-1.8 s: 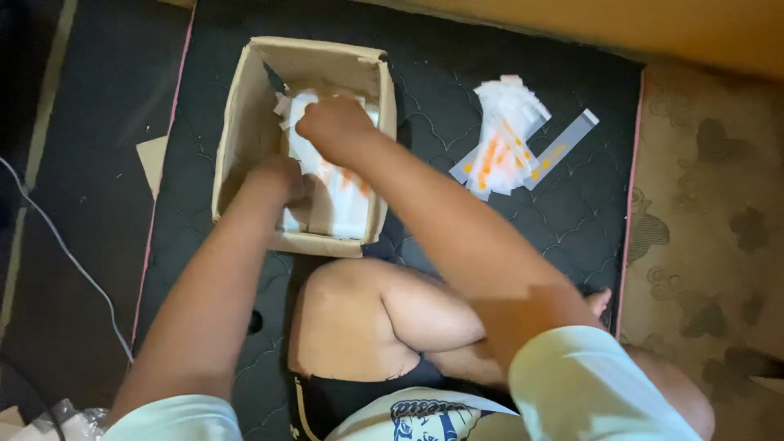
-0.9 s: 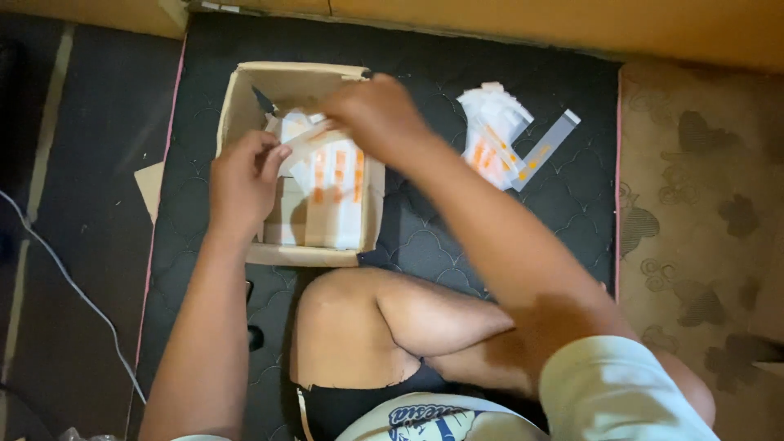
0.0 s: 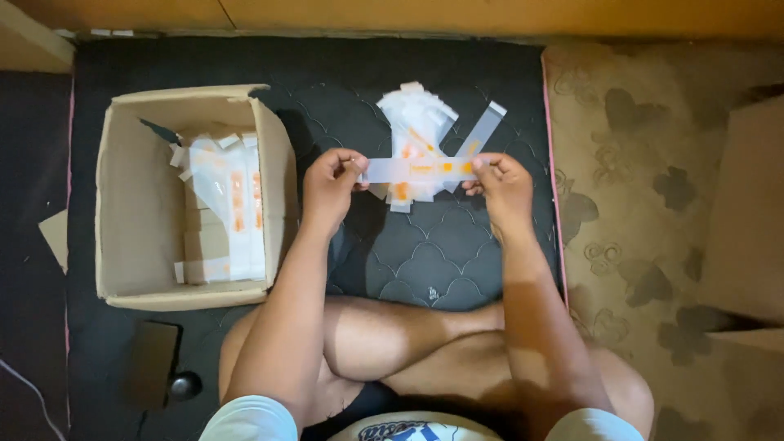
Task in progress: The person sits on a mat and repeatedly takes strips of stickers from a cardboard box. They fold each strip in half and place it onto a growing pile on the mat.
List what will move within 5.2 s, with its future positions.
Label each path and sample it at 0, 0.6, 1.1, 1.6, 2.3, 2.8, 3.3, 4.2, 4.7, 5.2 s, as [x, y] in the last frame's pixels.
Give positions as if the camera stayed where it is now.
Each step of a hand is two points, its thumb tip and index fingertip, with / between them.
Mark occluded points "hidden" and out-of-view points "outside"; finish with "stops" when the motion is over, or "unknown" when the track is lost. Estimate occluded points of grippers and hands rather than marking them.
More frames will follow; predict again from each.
translucent strip with orange print: [416, 170] [418, 153] [420, 151] [424, 149] [422, 174] [413, 162] [418, 160] [443, 169] [437, 195] [424, 214]
left hand: [361, 159]/[363, 159] [359, 141]/[356, 133] [366, 147]/[357, 129] [370, 153]/[369, 141] [388, 166]/[389, 159] [353, 151]/[354, 146] [355, 153]/[355, 149] [398, 189]/[406, 174] [422, 174]/[423, 170] [412, 168]/[417, 171]
right hand: [476, 161]/[475, 158] [481, 142]/[475, 142] [486, 141]/[479, 141] [498, 138]/[483, 132] [435, 164]/[433, 166] [474, 154]/[472, 153] [486, 145]/[484, 146] [504, 130]/[506, 122] [439, 165]/[436, 154] [432, 167]/[431, 164]

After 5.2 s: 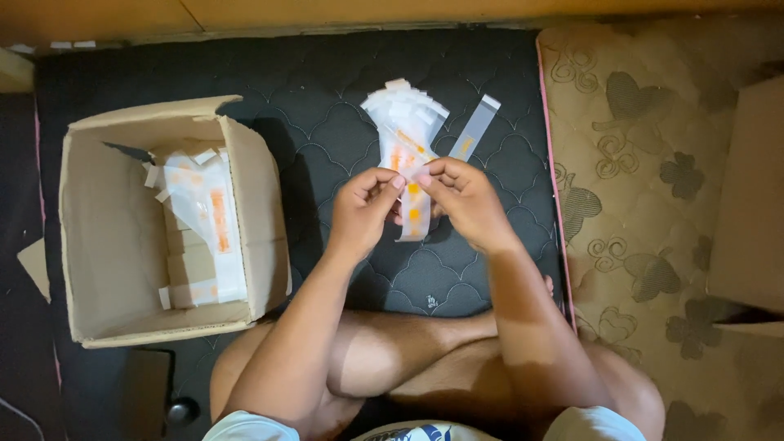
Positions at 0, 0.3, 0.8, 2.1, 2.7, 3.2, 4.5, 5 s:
translucent strip with orange print: [414, 229] [409, 229] [405, 229] [409, 235] [380, 220] [379, 207] [457, 176] [441, 162]
left hand: [399, 181]/[404, 183] [385, 173]/[392, 174] [375, 169]/[382, 169] [391, 182]/[395, 175] [350, 158]/[352, 152] [338, 149]/[339, 146] [393, 181]/[388, 175] [362, 165]/[358, 159]
right hand: [421, 178]/[419, 174] [410, 212]/[410, 204] [392, 245]/[387, 224] [406, 197]/[405, 206] [399, 253]/[395, 243] [405, 270]/[393, 257] [405, 184]/[414, 159] [478, 157]/[466, 138]

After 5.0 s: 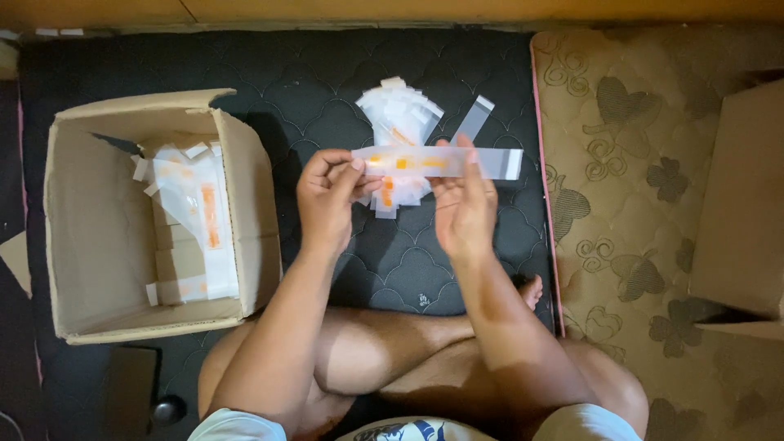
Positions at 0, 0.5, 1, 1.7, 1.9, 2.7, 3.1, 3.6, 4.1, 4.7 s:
translucent strip with orange print: [436, 162] [433, 159] [423, 151] [420, 148] [419, 149] [436, 151] [456, 178] [456, 184] [440, 171] [442, 166]
left hand: [357, 163]/[353, 157] [354, 162]/[351, 157] [341, 152]/[341, 145] [337, 153]/[346, 151] [350, 156]/[349, 150] [360, 164]/[357, 154] [392, 180]/[391, 173] [391, 176]/[390, 170] [359, 165]/[359, 159] [358, 167]/[357, 160]
right hand: [472, 157]/[461, 138] [496, 151]/[486, 134] [494, 141]/[487, 146] [517, 141]/[490, 138] [486, 145]/[487, 141] [486, 151]/[493, 146] [397, 181]/[413, 164] [420, 170]/[426, 166] [485, 166]/[450, 146] [496, 163]/[482, 137]

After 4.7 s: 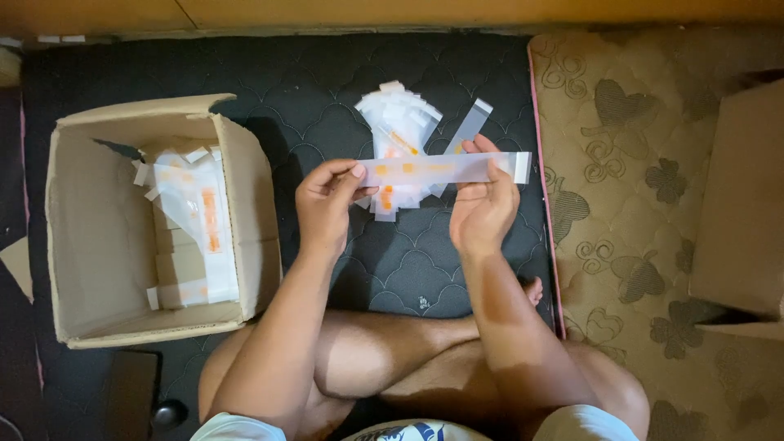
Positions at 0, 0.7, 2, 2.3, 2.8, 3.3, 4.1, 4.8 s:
translucent strip with orange print: [441, 169] [447, 170] [383, 204] [384, 214] [378, 213] [377, 214] [371, 182] [396, 154]
left hand: [357, 170]/[356, 163] [365, 173]/[365, 169] [364, 163]/[364, 162] [366, 164]/[366, 160] [363, 162]/[363, 159] [361, 161]/[363, 161] [328, 149]/[323, 139] [338, 160]/[330, 144]
right hand: [494, 166]/[480, 140] [505, 165]/[488, 138] [380, 229]/[370, 219] [378, 244]/[371, 238] [369, 280]/[368, 278] [368, 284]/[370, 280] [403, 238]/[407, 232] [463, 161]/[468, 153]

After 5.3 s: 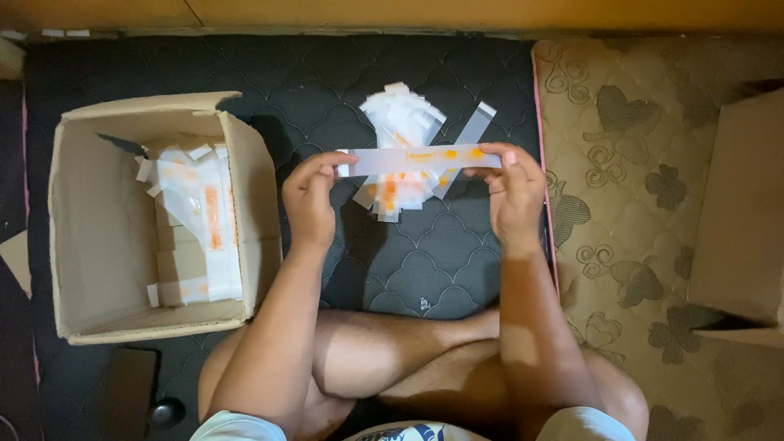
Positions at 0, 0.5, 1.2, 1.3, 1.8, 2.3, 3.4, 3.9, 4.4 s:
translucent strip with orange print: [416, 158] [411, 157] [405, 159] [406, 161] [397, 203] [420, 178] [436, 185] [432, 185] [412, 164]
left hand: [330, 169]/[355, 162] [353, 160]/[336, 137] [343, 157]/[340, 151] [343, 156]/[340, 149] [372, 173]/[366, 148] [399, 199]/[400, 181] [412, 252]/[419, 175] [409, 247]/[416, 173] [400, 222]/[391, 154]
right hand: [509, 154]/[487, 147] [481, 151]/[486, 139] [479, 154]/[481, 144] [475, 156]/[482, 138] [402, 210]/[396, 206] [422, 173]/[420, 159] [451, 157]/[445, 144] [449, 156]/[442, 139] [426, 183]/[422, 164]

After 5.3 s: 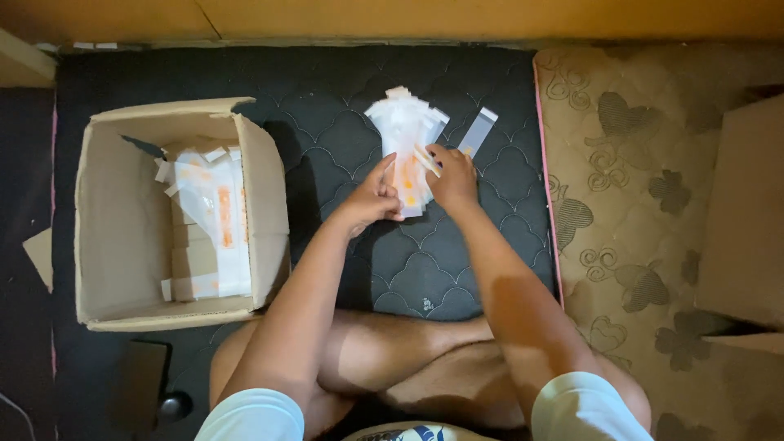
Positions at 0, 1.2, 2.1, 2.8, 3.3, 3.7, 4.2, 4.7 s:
translucent strip with orange print: hidden hidden [197, 215] [192, 211] [259, 191] [416, 193] [418, 174] [413, 176]
left hand: [399, 206]/[390, 155] [378, 234]/[381, 213] [240, 258]/[229, 254] [211, 252]/[211, 250] [217, 196]/[208, 196] [358, 182]/[353, 172] [358, 163]/[359, 160] [351, 160]/[356, 162]
right hand: [431, 173]/[428, 151] [426, 178]/[415, 151] [207, 206]/[210, 208] [204, 199]/[200, 208] [310, 177]/[315, 163] [481, 187]/[480, 173] [488, 164]/[483, 157] [487, 165]/[481, 162]

